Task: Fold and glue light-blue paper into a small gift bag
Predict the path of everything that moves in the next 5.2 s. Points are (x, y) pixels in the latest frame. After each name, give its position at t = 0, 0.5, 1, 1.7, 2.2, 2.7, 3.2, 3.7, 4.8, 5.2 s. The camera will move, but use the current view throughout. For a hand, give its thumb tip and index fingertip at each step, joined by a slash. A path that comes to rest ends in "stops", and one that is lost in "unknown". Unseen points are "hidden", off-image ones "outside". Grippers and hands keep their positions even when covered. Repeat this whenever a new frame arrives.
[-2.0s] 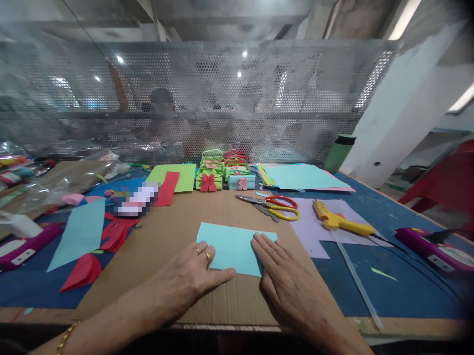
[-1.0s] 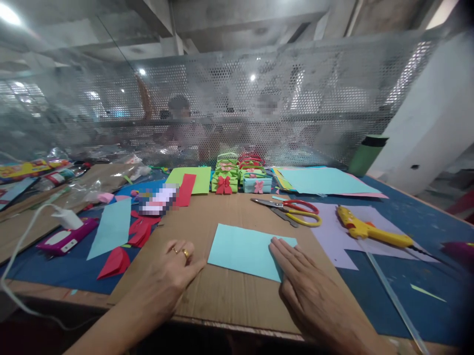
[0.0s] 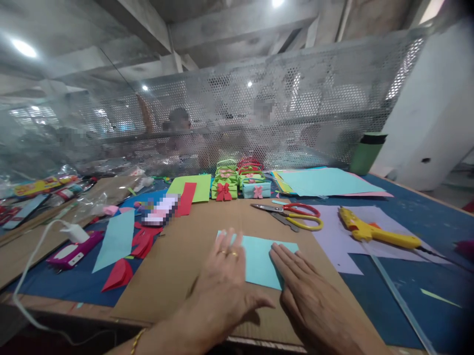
left hand: (270, 310)/(241, 250) (244, 294)/(248, 255) (248, 294)/(249, 249) (242, 297)/(248, 257) (242, 294)/(247, 256) (242, 290)/(249, 279) (224, 271)/(228, 282) (229, 264)/(225, 274) (227, 267)/(227, 272) (234, 269)/(242, 276)
right hand: (288, 284)/(268, 253) (292, 285)/(269, 254) (250, 276)/(242, 247) (252, 276)/(250, 245) (293, 284)/(291, 258) (298, 296)/(283, 290) (296, 295)/(288, 295) (291, 281)/(294, 291) stops

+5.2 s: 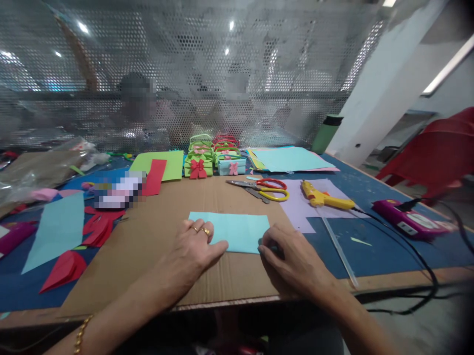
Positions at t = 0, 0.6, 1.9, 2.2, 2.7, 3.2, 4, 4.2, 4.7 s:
left hand: (211, 242)/(218, 248) (220, 257)/(240, 247) (225, 262)/(246, 251) (218, 265)/(236, 250) (198, 269)/(215, 247) (187, 247)/(201, 241) (198, 236)/(195, 244) stops
right hand: (265, 246)/(265, 251) (267, 244)/(265, 252) (264, 267)/(260, 260) (246, 282)/(243, 249) (237, 285)/(237, 250) (238, 281)/(237, 248) (238, 276)/(237, 246) stops

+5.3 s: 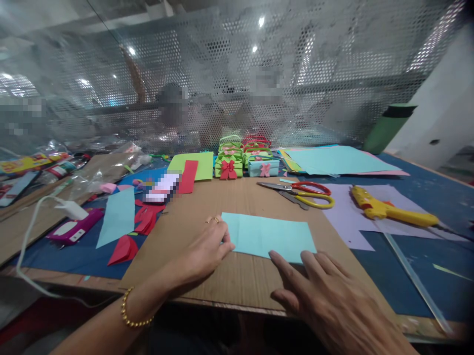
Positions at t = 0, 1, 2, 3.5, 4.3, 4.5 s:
left hand: (229, 243)/(227, 245) (217, 240)/(217, 244) (221, 258)/(237, 246) (222, 268)/(248, 251) (226, 265)/(249, 250) (229, 269)/(250, 249)
right hand: (281, 290)/(275, 255) (280, 289)/(274, 254) (280, 288)/(277, 255) (262, 285)/(271, 266) (276, 280)/(281, 266) (249, 287)/(256, 268)

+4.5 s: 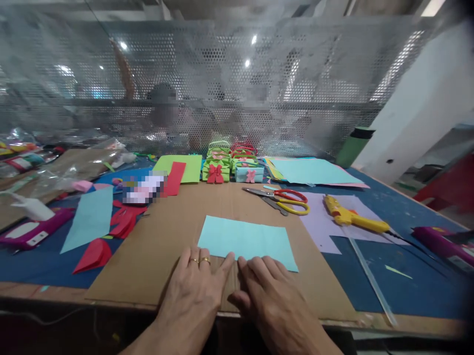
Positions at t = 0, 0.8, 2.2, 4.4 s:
left hand: (210, 274)/(232, 253) (202, 270)/(225, 251) (205, 274)/(218, 255) (266, 308)/(254, 258)
right hand: (229, 291)/(236, 272) (220, 298)/(229, 255) (250, 303)/(253, 265) unknown

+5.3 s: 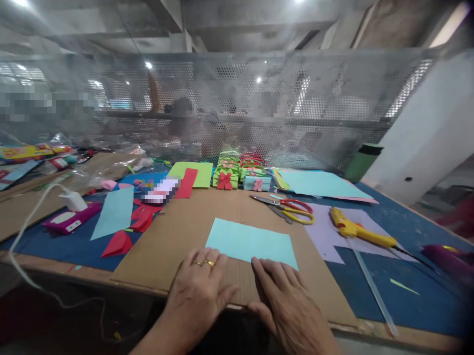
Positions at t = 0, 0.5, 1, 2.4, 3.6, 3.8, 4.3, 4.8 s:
light-blue folded paper sheet: (250, 244) (249, 246) (248, 253) stops
left hand: (237, 285)/(227, 257) (251, 299)/(240, 260) (251, 304)/(252, 269) (260, 311)/(251, 271) (233, 312)/(222, 266) (267, 327)/(255, 275) (272, 328)/(255, 273) (272, 330)/(253, 269)
right hand: (249, 302)/(253, 262) (248, 316)/(252, 267) (262, 322)/(263, 274) (260, 322)/(263, 275) (250, 318)/(258, 271) (250, 321)/(257, 272) (291, 305)/(294, 283) (275, 314)/(280, 275)

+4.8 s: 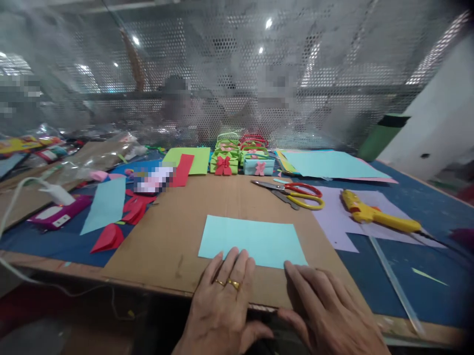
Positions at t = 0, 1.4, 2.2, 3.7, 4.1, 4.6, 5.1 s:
light-blue folded paper sheet: (252, 243) (238, 232) (239, 230) (239, 234) (240, 231) stops
left hand: (274, 326)/(252, 261) (255, 326)/(252, 250) (278, 330)/(258, 255) (277, 320)/(259, 263) (253, 250)/(246, 256) (255, 257)/(240, 257) (232, 250)/(222, 246)
right hand: (278, 308)/(283, 266) (272, 217)/(276, 222) (278, 272)/(275, 270) (304, 278)/(290, 281) (275, 261)/(278, 266) (276, 258)/(281, 265) (275, 257)/(281, 265)

